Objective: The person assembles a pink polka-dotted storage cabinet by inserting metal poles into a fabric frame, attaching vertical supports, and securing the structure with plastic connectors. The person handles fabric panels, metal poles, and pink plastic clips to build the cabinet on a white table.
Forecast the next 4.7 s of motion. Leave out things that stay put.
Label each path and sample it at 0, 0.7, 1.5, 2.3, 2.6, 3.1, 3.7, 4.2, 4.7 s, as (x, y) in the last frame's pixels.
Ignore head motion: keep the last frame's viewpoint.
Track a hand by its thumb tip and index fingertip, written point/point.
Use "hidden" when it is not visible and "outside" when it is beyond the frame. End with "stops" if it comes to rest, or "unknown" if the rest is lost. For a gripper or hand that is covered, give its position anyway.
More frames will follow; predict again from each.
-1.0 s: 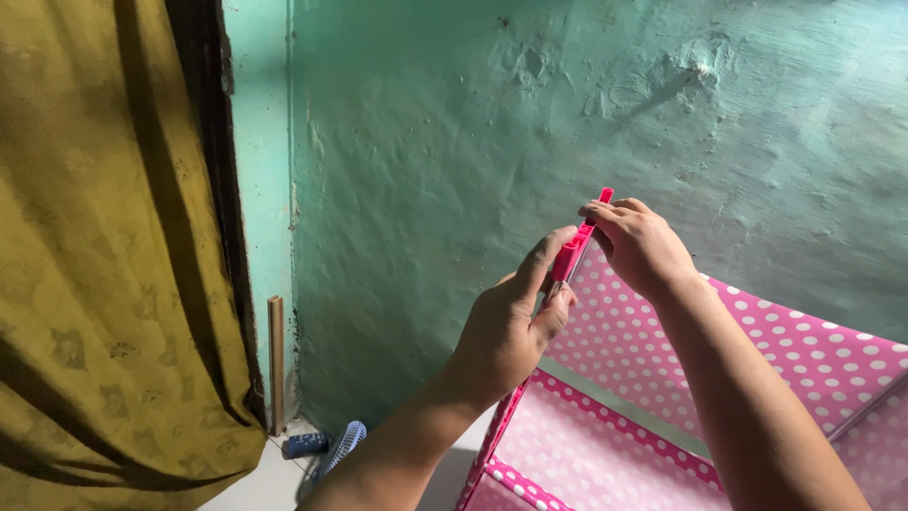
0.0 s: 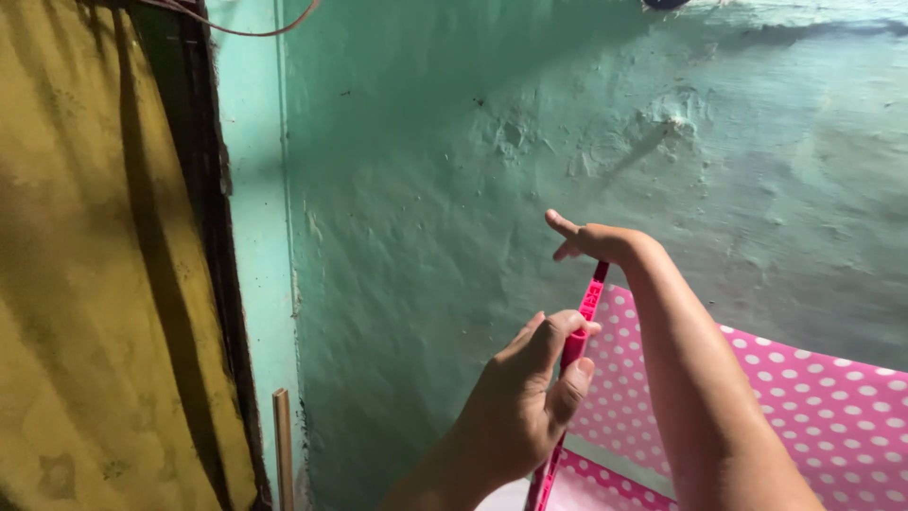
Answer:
left hand: (589, 362)/(588, 320) (600, 385)/(592, 336) (603, 412)/(598, 357) (638, 494)/(615, 434) outside unknown
right hand: (551, 216)/(556, 257) (565, 188)/(566, 198) (575, 252)/(562, 227) (780, 447)/(852, 382) outside outside outside outside outside

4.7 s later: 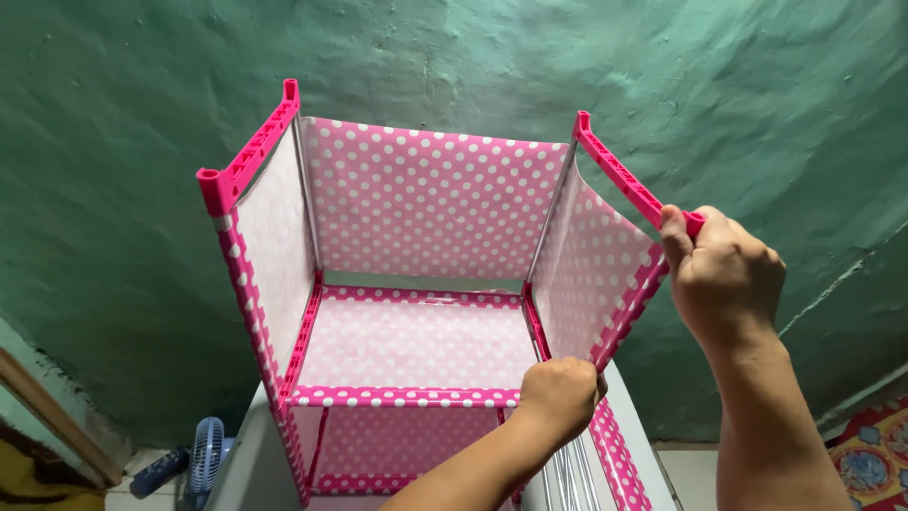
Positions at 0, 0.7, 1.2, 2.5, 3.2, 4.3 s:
folded pink polka-dot fabric panel: (619, 457) (619, 457) (645, 424) outside outside outside
silver metal pole: hidden (604, 495) (604, 495) (599, 471) outside outside
left hand: (598, 378)/(582, 387) outside/(406, 508) outside outside outside outside
right hand: (667, 207)/(685, 233) (612, 486)/(621, 477) (657, 492)/(663, 485) (612, 498)/(617, 499) outside outside/(591, 501)

